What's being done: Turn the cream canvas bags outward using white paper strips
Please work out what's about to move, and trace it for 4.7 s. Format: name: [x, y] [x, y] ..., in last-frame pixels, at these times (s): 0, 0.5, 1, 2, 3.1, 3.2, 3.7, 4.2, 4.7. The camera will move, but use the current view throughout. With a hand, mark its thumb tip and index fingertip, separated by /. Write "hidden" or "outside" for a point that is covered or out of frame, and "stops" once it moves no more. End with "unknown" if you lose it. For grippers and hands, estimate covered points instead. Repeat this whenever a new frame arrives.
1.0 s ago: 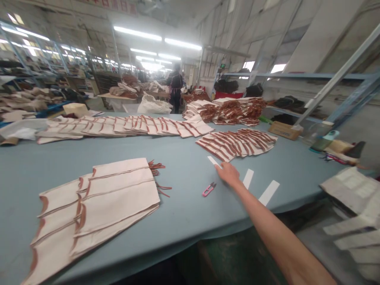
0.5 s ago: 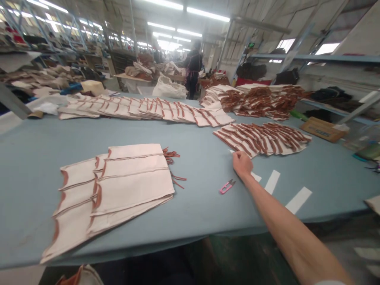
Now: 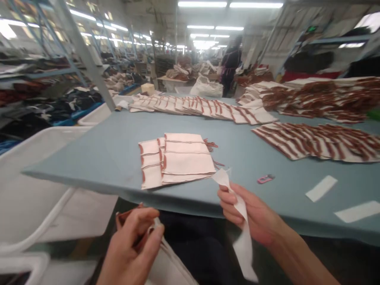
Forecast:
white paper strip: [242, 222] outside [162, 284] [148, 248] [149, 246] [159, 245] [156, 254] [177, 273] outside
cream canvas bag with brown trim: [163, 260] outside outside outside outside outside outside outside outside
left hand: [160, 228]/[157, 225] [144, 261]/[147, 267] [140, 263]/[140, 280] [150, 257]/[151, 271] [125, 256]/[135, 277] [110, 260]/outside outside [131, 276]/outside [133, 276]/outside
right hand: [227, 182]/[224, 193] [142, 257]/outside [153, 239]/outside [160, 244]/[154, 257] [154, 238]/[154, 245] [160, 230]/[162, 237] [155, 248]/[160, 258] [171, 264]/[185, 278] outside

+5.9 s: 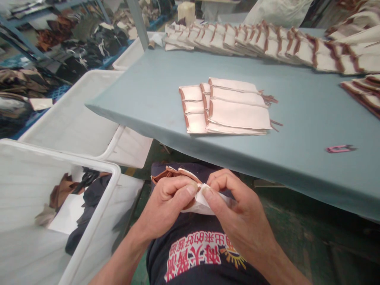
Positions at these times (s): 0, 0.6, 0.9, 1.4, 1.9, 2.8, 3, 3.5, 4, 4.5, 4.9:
white paper strip: [203, 198] [207, 198] [206, 196] [208, 198] [212, 193] [220, 199] [222, 203] [219, 197] [238, 217] [228, 217] [230, 215]
cream canvas bag with brown trim: [194, 201] [198, 203] [200, 203] [204, 207] [210, 205] [219, 208] [219, 210] [219, 209] [227, 216] [218, 216] [219, 215]
left hand: [197, 183]/[182, 208] [201, 185]/[185, 207] [200, 183]/[184, 206] [204, 201]/[205, 202] [213, 192]/[214, 200] [213, 190]/[219, 197] [214, 191]/[217, 201] [215, 187]/[211, 195] [218, 199]/[222, 202] [204, 194]/[207, 196] [207, 193]/[212, 195]
right hand: [207, 188]/[214, 202] [212, 187]/[217, 200] [211, 184]/[216, 196] [213, 184]/[216, 195] [216, 184]/[217, 189] [216, 183]/[214, 182] [215, 183]/[212, 184] [211, 176]/[209, 175] [229, 188]/[231, 189] [218, 190]/[220, 197] [218, 191]/[224, 198]

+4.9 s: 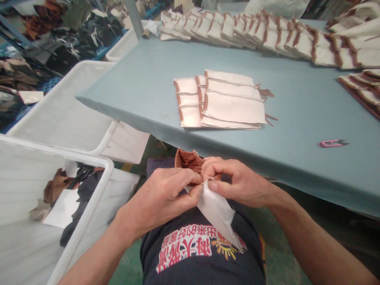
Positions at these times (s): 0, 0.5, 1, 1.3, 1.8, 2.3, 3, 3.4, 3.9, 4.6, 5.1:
white paper strip: [218, 207] [217, 203] [215, 203] [217, 208] [215, 216] [214, 214] [213, 216] [210, 217] [210, 213] [208, 212] [214, 221]
cream canvas bag with brown trim: [208, 207] [207, 205] [208, 206] [208, 207] [204, 217] [203, 214] [207, 214] [205, 216] [200, 213] [200, 212] [206, 219]
left hand: [197, 186]/[202, 188] [195, 184]/[194, 190] [190, 184]/[193, 191] [194, 187]/[194, 195] [187, 185]/[190, 192] [189, 185]/[194, 192] [189, 184]/[192, 189] [187, 180]/[185, 196] [188, 187]/[194, 187] [184, 183]/[195, 181] [191, 188]/[202, 187]
right hand: [208, 184]/[214, 191] [206, 179]/[211, 184] [205, 180]/[212, 184] [207, 184]/[213, 188] [203, 184]/[214, 189] [204, 185]/[211, 189] [207, 187]/[216, 190] [205, 185]/[214, 188] [205, 187]/[206, 189] [206, 184]/[203, 188] [208, 190]/[207, 196]

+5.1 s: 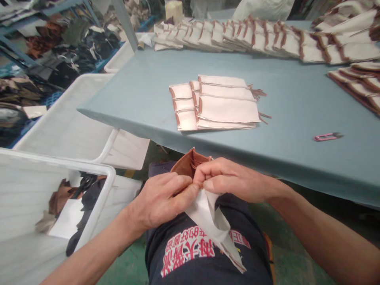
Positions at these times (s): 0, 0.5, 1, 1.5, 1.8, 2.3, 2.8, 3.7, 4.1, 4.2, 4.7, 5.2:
white paper strip: [211, 219] [214, 225] [213, 225] [213, 227] [214, 227] [203, 251] [178, 261] [191, 220] [184, 221] [187, 224] [181, 224] [174, 223]
cream canvas bag with brown trim: [203, 218] [205, 223] [203, 224] [204, 223] [205, 223] [205, 224] [190, 224] [218, 222] [203, 214] [203, 214] [194, 212] [188, 216]
left hand: [188, 189]/[199, 188] [190, 194]/[190, 204] [195, 196]/[187, 207] [208, 198]/[191, 206] [204, 196]/[191, 209] [187, 209]/[168, 224] [151, 202]/[139, 218] [205, 171]/[214, 173] [195, 171]/[199, 181] [196, 174]/[199, 182] [190, 182]/[194, 191] [187, 182]/[189, 195]
right hand: [204, 190]/[204, 196] [216, 194]/[209, 203] [213, 192]/[207, 202] [210, 191]/[214, 202] [212, 188]/[214, 201] [211, 154]/[208, 179] [208, 175]/[211, 184] [218, 174]/[235, 178] [208, 172]/[221, 177] [207, 173]/[219, 177] [198, 189]/[211, 181] [194, 186]/[208, 186]

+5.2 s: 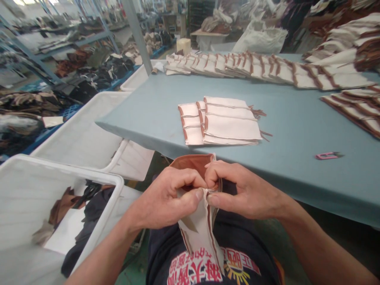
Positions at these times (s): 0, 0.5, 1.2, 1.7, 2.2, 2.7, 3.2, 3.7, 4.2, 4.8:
white paper strip: [188, 230] [184, 231] [192, 227] [192, 232] [180, 226] [172, 227] [172, 232] [173, 220] [191, 223] [202, 230]
cream canvas bag with brown trim: [201, 223] [199, 227] [210, 227] [209, 228] [201, 232] [192, 230] [196, 228] [209, 230] [217, 224] [222, 224]
left hand: [199, 192]/[201, 204] [197, 192]/[198, 205] [213, 200]/[205, 207] [200, 195]/[195, 206] [200, 192]/[191, 200] [181, 191]/[182, 200] [183, 186]/[191, 194] [190, 177]/[192, 184] [200, 177]/[200, 188] [207, 186]/[226, 178]
right hand: [206, 196]/[218, 196] [203, 190]/[214, 194] [208, 196]/[221, 202] [215, 201]/[226, 201] [205, 195]/[223, 195] [198, 191]/[211, 196] [200, 186]/[194, 190] [205, 183]/[216, 186] [217, 186]/[228, 186] [222, 168]/[218, 192]

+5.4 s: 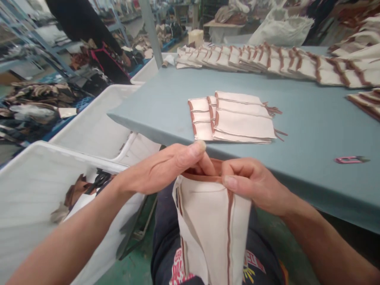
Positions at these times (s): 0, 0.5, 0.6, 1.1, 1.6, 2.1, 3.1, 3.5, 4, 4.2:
white paper strip: [185, 234] [189, 235] [192, 237] [216, 214] [220, 212] [210, 216] [208, 219] [215, 222] [205, 212] [205, 217]
cream canvas bag with brown trim: [211, 230] [209, 230] [210, 229] [233, 214] [230, 214] [228, 213] [227, 217] [228, 219] [225, 215] [227, 218]
left hand: [207, 150]/[213, 184] [227, 165]/[201, 188] [230, 171]/[203, 187] [216, 144]/[204, 180] [217, 170]/[193, 177] [197, 172]/[185, 184] [200, 152]/[184, 182] [212, 179]/[185, 186] [195, 164]/[178, 178] [201, 160]/[190, 175]
right hand: [219, 180]/[238, 190] [221, 184]/[238, 192] [219, 181]/[236, 190] [256, 169]/[263, 181] [255, 166]/[260, 178] [258, 174]/[261, 184] [258, 173]/[257, 187] [257, 175]/[257, 189] [251, 179]/[261, 190] [246, 180]/[256, 192]

